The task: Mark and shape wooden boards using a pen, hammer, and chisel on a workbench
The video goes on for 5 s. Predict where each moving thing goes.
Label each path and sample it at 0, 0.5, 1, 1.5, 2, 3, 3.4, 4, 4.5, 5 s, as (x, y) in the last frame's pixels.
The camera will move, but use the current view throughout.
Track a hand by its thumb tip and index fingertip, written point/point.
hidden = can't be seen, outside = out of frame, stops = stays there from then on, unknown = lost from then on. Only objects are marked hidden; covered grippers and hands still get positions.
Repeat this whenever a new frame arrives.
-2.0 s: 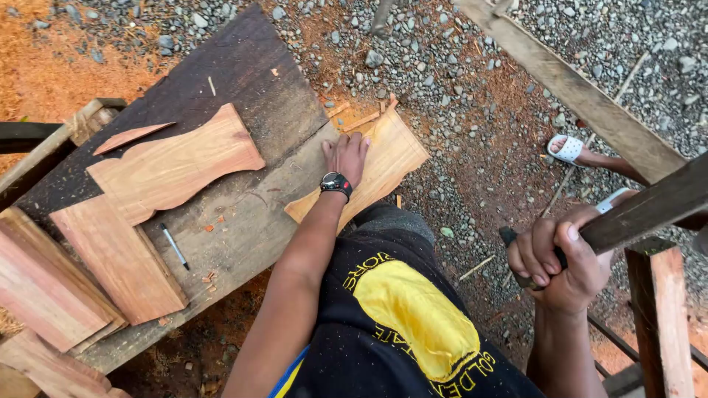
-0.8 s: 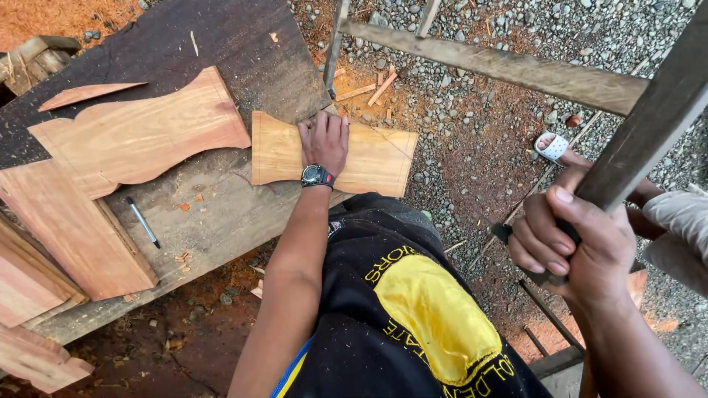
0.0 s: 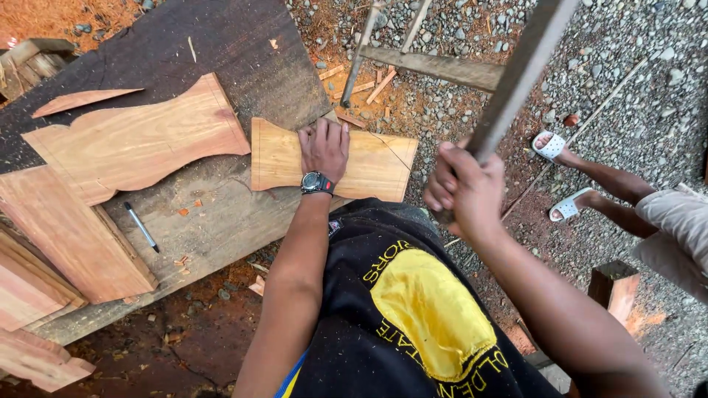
yellowish curved wooden board: (334, 160) (332, 161) (332, 161) (333, 168) (333, 190) (265, 228) (265, 237) (265, 238) (267, 229) (270, 226)
wooden frame saw: (440, 69) (448, 72) (449, 66) (500, 129) (477, 154) (435, 207) (410, 204) outside outside (9, 33)
left hand: (346, 123)/(339, 135) (346, 126)/(338, 138) (347, 126)/(338, 138) (365, 192)/(366, 138) (350, 216)/(357, 165) (287, 237)/(252, 198) (283, 244)/(234, 215) (298, 249)/(244, 224) (301, 245)/(247, 219) (304, 247)/(251, 218)
right hand: (442, 141)/(453, 159) (459, 135)/(469, 162) (448, 115)/(452, 141) (497, 201)/(499, 218) (484, 205)/(489, 215) (447, 244)/(452, 259) (431, 240)/(436, 257) (336, 5)/outside outside (52, 11)/(48, 16)

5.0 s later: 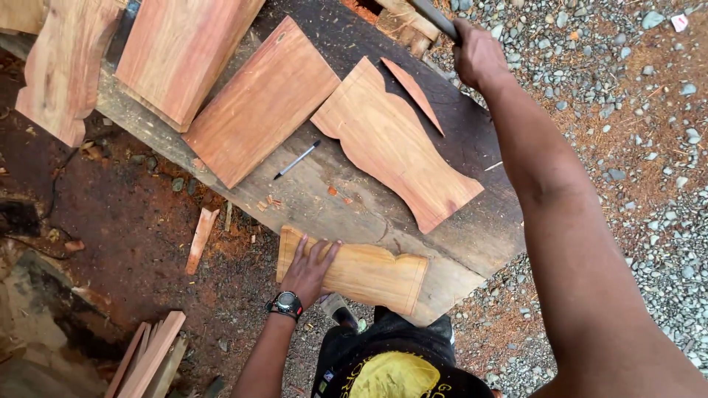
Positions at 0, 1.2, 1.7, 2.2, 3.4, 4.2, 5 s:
yellowish curved wooden board: (353, 272) (345, 281) (345, 281) (345, 281) (340, 253) (334, 257) (334, 256)
wooden frame saw: (429, 13) (447, 45) hidden hidden hidden hidden hidden
dark-handled knife: (124, 29) (124, 29) (129, 12) hidden (453, 341) (421, 317) (419, 315)
left hand: (328, 292)/(340, 240) (158, 127)/(146, 113) (147, 52)/(134, 26) unknown
right hand: (458, 38)/(447, 30) (553, 246)/(569, 245) outside (396, 378)/(411, 378) (462, 363)/(472, 326) (439, 329)/(434, 306) (435, 326)/(434, 307)

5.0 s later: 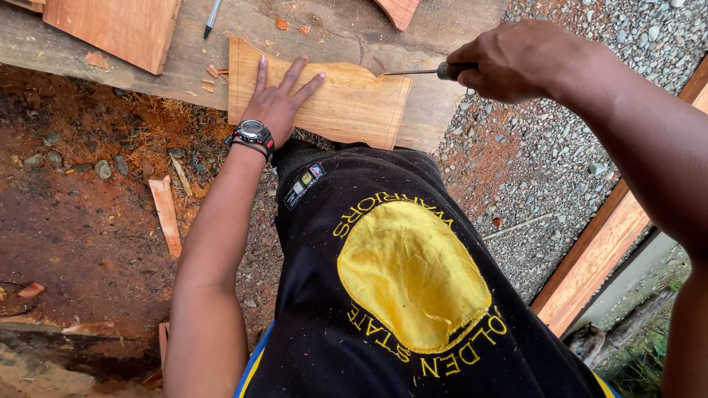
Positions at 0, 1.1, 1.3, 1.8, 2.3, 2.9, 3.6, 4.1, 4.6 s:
dark-handled knife: (441, 71) (439, 71) (439, 71) (439, 70) (433, 72) (410, 66) (411, 48) (398, 55) (420, 71)
left hand: (269, 114)/(326, 74) (273, 111)/(326, 74) (274, 111)/(326, 74) (273, 111)/(326, 74) (271, 111)/(325, 73) (287, 111)/(324, 73) (288, 112)/(323, 76) (290, 111)/(324, 75) (304, 136)/(320, 87)
right hand: (460, 76)/(448, 71) (463, 76)/(446, 70) (463, 76)/(444, 71) (461, 73)/(442, 67) (450, 72)/(436, 76) (434, 81)/(446, 98) (431, 52)/(441, 73) (418, 80)/(427, 100) (421, 74)/(446, 89)

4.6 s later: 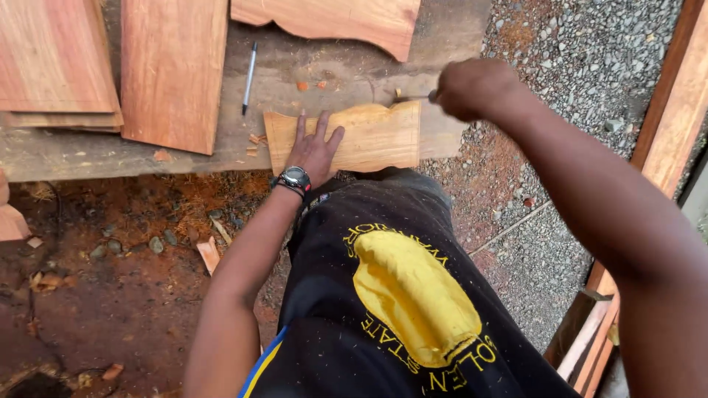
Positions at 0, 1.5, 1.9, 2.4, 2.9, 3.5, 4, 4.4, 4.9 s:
yellowish curved wooden board: (344, 138) (338, 121) (374, 103) (379, 114) (374, 114) (389, 112) (373, 109) stops
dark-handled knife: (433, 96) (559, 100) (559, 98) (535, 96) (532, 94) (507, 85) (359, 157) outside hidden
left hand: (336, 172)/(342, 127) (346, 109)/(323, 117) (379, 82)/(367, 93) (384, 94)/(373, 110) (367, 103)/(358, 112) (390, 105)/(380, 124) (380, 138)/(382, 128) outside outside
right hand: (432, 97)/(456, 103) (578, 123)/(566, 111) (574, 126)/(562, 107) (553, 124)/(543, 102) (553, 125)/(541, 99) (525, 125)/(522, 91) (420, 166)/(399, 133) (319, 119)/(314, 87) (285, 132)/(281, 120)

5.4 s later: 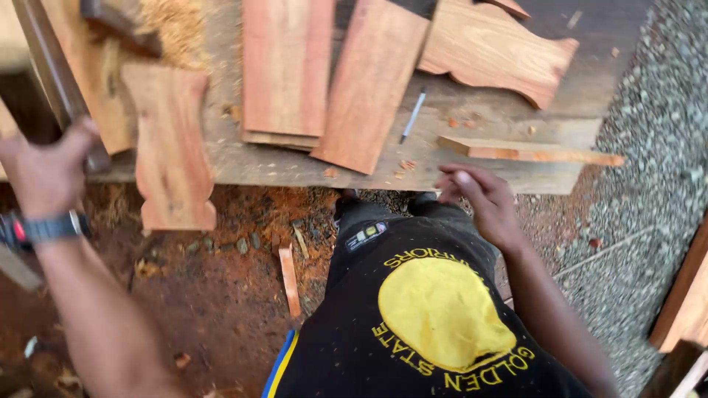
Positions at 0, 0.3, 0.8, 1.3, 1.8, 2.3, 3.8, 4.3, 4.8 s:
wide chisel with wooden handle: (31, 105) (336, 187) (668, 185) (659, 168) (618, 163) (611, 163) (608, 164) (609, 158) (606, 157)
claw hammer: (53, 72) (378, 121) outside outside outside outside outside (702, 208) (699, 212)
left hand: (95, 113)/(66, 99) (364, 210)/(353, 183) (701, 206)/(698, 172) (685, 178)/outside (664, 156)/(661, 152) (651, 154)/(642, 159) (654, 162)/(639, 160) (642, 158)/(646, 149) (646, 157)/(641, 153)
right hand: (457, 174)/(440, 166) (454, 151)/(426, 121) outside outside outside outside outside (703, 201)/(692, 207) outside/(680, 206)

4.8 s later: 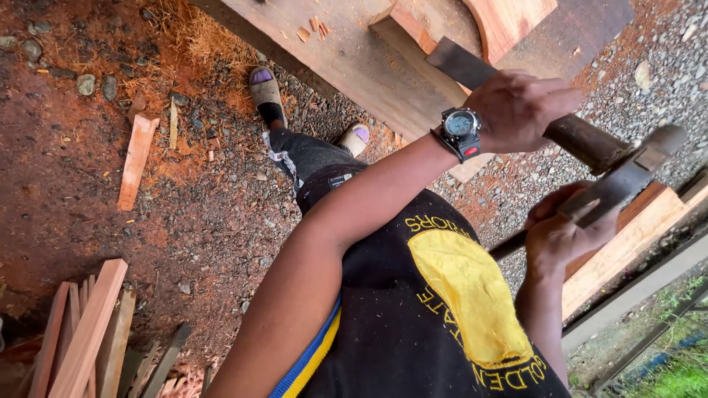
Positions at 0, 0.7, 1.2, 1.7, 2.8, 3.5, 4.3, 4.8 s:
wide chisel with wooden handle: (528, 106) (517, 104) (522, 94) (517, 33) (521, 108) (519, 106) (519, 100) (516, 91)
claw hammer: (581, 205) (619, 240) (580, 198) (598, 210) (582, 206) (580, 208) (568, 197) (579, 196)
left hand: (564, 123)/(564, 111) (563, 119)/(550, 113) (556, 105)/(544, 101) (554, 38)/(541, 34) (554, 127)/(551, 114) (553, 120)/(544, 111) (552, 106)/(540, 101) (547, 97)/(534, 92)
right hand: (593, 200)/(565, 197) (655, 262)/(621, 217) (587, 189)/(570, 194) (603, 206)/(572, 201) (593, 200)/(566, 202) (592, 200)/(562, 205) (580, 185)/(563, 196) (583, 183)/(568, 190)

